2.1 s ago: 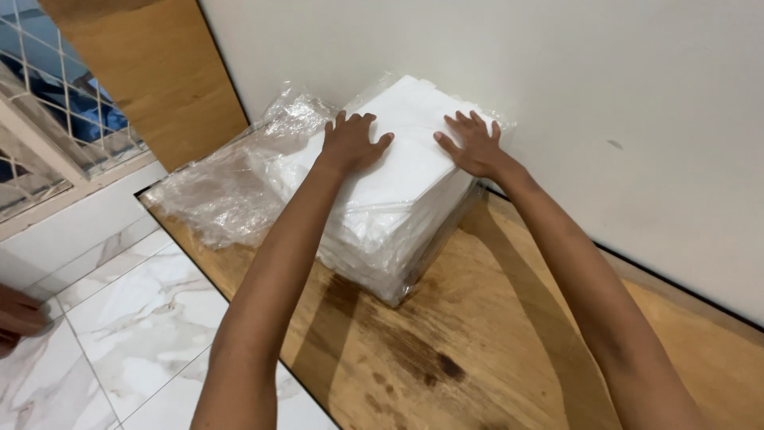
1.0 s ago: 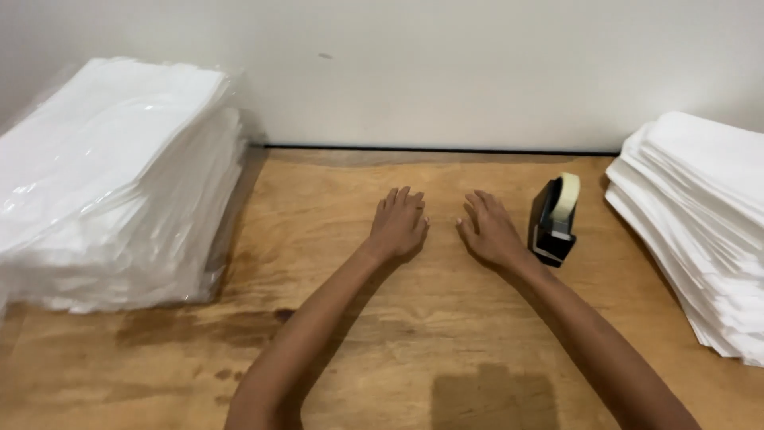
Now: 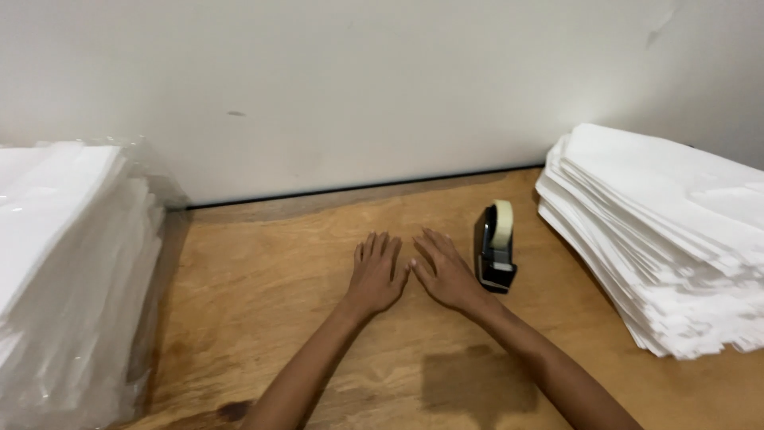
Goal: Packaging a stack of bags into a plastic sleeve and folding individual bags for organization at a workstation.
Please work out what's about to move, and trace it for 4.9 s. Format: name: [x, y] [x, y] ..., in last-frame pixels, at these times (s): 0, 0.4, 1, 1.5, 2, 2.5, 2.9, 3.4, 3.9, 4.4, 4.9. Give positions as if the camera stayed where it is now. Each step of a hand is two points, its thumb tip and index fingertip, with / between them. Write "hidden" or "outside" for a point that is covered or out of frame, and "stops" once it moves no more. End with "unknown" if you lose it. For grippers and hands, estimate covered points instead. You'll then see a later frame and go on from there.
black tape dispenser: [495, 248] [500, 248] [504, 223] [516, 194] [520, 197] [514, 188] stops
white fabric tote bag: [668, 177] [668, 177] [668, 177] [668, 177] [668, 177] [730, 180] [688, 189] [439, 221] [380, 282] [387, 279] [390, 280]
left hand: [410, 265]/[399, 241] [489, 304]/[483, 206] [515, 264]/[498, 174] [529, 227]/[512, 152] [544, 215]/[548, 156] [595, 206]/[650, 182] [585, 188]/[605, 188] [408, 252]/[433, 242] [367, 294]/[367, 266] [341, 234]/[341, 221] [341, 291]/[322, 259]
right hand: [412, 261]/[412, 241] [489, 268]/[524, 232] [506, 255]/[513, 243] [527, 204]/[545, 195] [556, 227]/[562, 210] [686, 226]/[722, 219] [655, 249]/[700, 222] [499, 255]/[478, 234] [455, 320]/[444, 274] [465, 316]/[498, 252] [437, 181]/[450, 159]

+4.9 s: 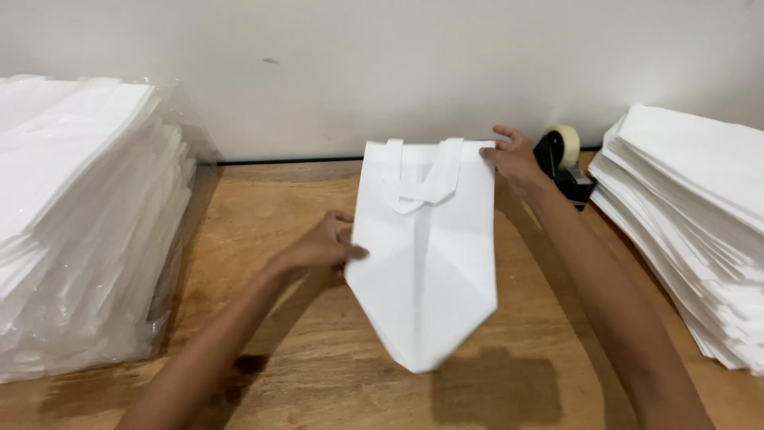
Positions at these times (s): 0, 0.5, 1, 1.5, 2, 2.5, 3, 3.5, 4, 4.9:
white fabric tote bag: [423, 248] [424, 270] [437, 273] [437, 273] [437, 273] [437, 273] [437, 273] [437, 273] [437, 273] hidden
white fabric tote bag: [704, 153] [704, 153] [704, 153] [704, 153] outside [706, 178] [441, 168] [404, 249] [403, 247] [418, 275]
left hand: [368, 256]/[350, 223] [371, 286]/[364, 257] [414, 214]/[409, 202] [597, 153]/[597, 141] [630, 164]/[672, 152] [581, 134]/[607, 126] [382, 184]/[402, 171] [349, 305]/[363, 259] [350, 209]/[350, 190] [361, 301]/[351, 268]
right hand: [481, 152]/[497, 130] [451, 182]/[452, 171] [510, 162]/[508, 153] [756, 171]/outside outside outside [571, 224]/[549, 190] [529, 285]/[498, 234] [490, 260]/[507, 251] [438, 170]/[433, 143]

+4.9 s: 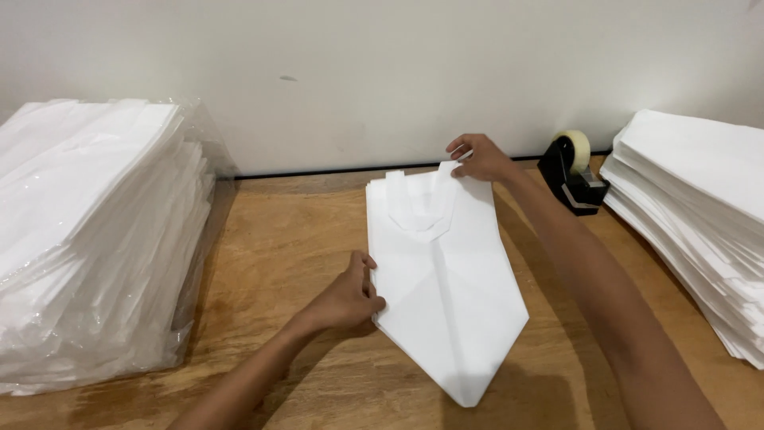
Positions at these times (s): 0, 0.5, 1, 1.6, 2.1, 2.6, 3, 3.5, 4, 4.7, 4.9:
white fabric tote bag: [442, 277] [446, 277] [472, 285] [472, 285] [472, 285] [472, 285] [472, 285] [472, 285] [472, 285] hidden hidden
white fabric tote bag: [707, 158] [707, 158] [707, 158] outside outside [483, 204] [421, 263] [422, 264] [449, 250] [448, 282] [457, 281]
left hand: [386, 303]/[375, 272] [380, 271]/[369, 255] [508, 173]/[525, 147] [644, 193]/[705, 173] [630, 155]/[650, 146] [466, 216]/[480, 208] [422, 326]/[424, 285] [339, 245]/[329, 221] [367, 280]/[362, 241] [404, 341]/[405, 334] [438, 302]/[437, 303]
right hand: [454, 176]/[448, 150] [481, 193]/[482, 181] [698, 187]/[717, 175] outside outside [606, 240]/[578, 205] [554, 291]/[506, 265] [501, 241]/[510, 232] [502, 162]/[496, 153] [446, 179]/[437, 163] [494, 189]/[487, 176]

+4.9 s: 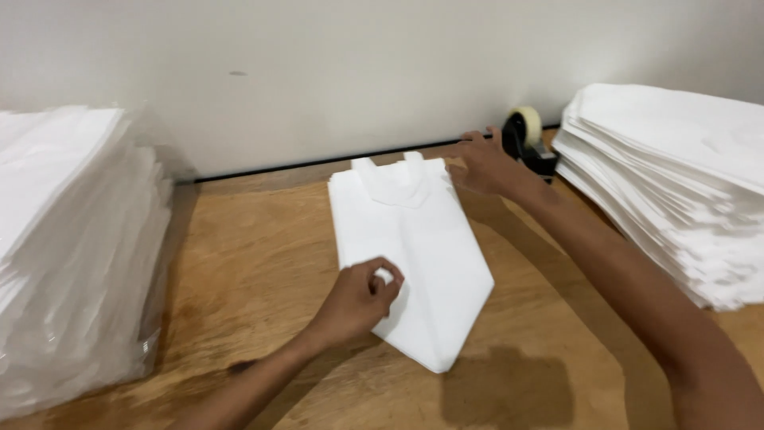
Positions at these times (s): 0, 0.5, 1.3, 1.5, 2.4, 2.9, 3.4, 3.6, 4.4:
white fabric tote bag: [680, 129] [680, 129] outside [751, 142] [472, 160] [387, 257] [390, 253] [392, 253] [400, 264]
left hand: [398, 281]/[400, 283] [545, 165]/[558, 149] [601, 158]/[623, 151] [576, 145]/[584, 145] [363, 169]/[374, 153] [355, 322]/[355, 282] [331, 218]/[324, 198] [324, 214]/[326, 210] [347, 293]/[342, 284]
right hand: [450, 169]/[443, 157] [669, 167]/[674, 149] [752, 230]/outside [759, 227]/[759, 188] [590, 183]/[583, 149] [518, 263]/[481, 245] [477, 224]/[488, 206] [474, 211]/[480, 198] [392, 162]/[388, 151]

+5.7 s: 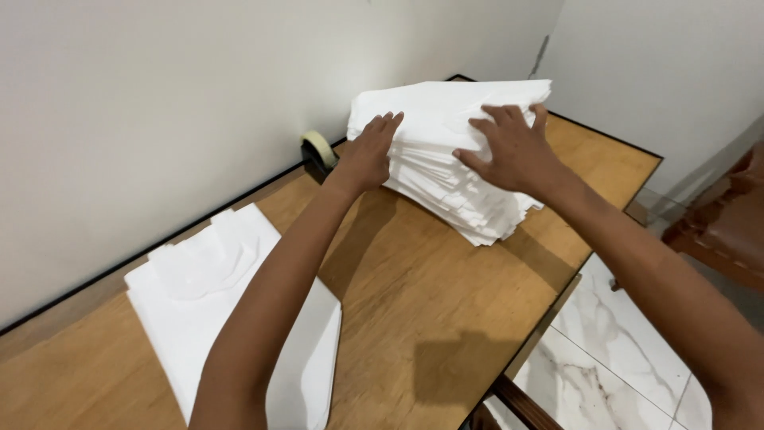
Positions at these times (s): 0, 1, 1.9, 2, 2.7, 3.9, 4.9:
white fabric tote bag: [442, 113] [313, 173] [143, 389] [154, 382] [174, 344] [176, 374] [226, 333]
left hand: [382, 160]/[400, 118] [284, 188]/[282, 156] outside/[193, 391] [158, 381]/[143, 356] [142, 385]/[119, 348] [166, 351]/[139, 337] [286, 184]/[285, 165]
right hand: [457, 155]/[474, 124] [418, 169]/[406, 147] [356, 303]/[315, 289] [324, 259]/[309, 247] [261, 194]/[247, 183] [262, 282]/[264, 244] [403, 144]/[400, 133]

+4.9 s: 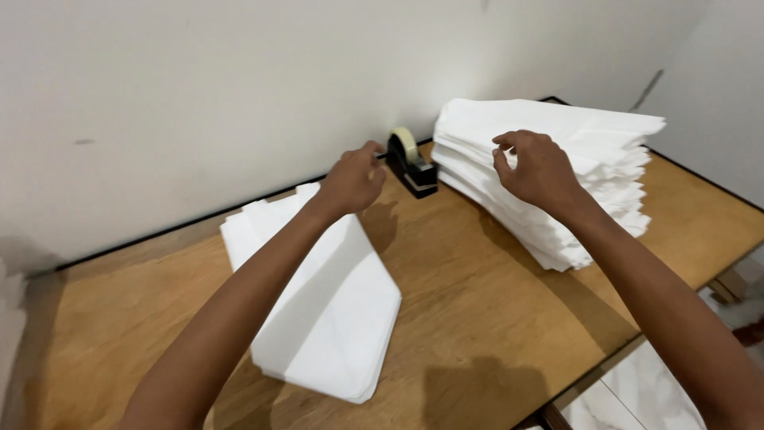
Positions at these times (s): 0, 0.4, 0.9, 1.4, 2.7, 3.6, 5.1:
white fabric tote bag: [549, 123] [547, 126] [533, 140] [504, 133] [298, 283] [315, 283] [322, 299]
left hand: [381, 170]/[382, 153] [468, 168]/[484, 129] [472, 169]/[486, 158] [408, 178]/[416, 141] [242, 316]/[247, 293] [222, 320]/[234, 311] [417, 181]/[430, 157]
right hand: [499, 153]/[497, 142] [564, 170]/[571, 152] [580, 195]/[578, 178] [531, 156]/[525, 152] [390, 262]/[384, 241] [341, 171]/[349, 148] [512, 156]/[519, 128]

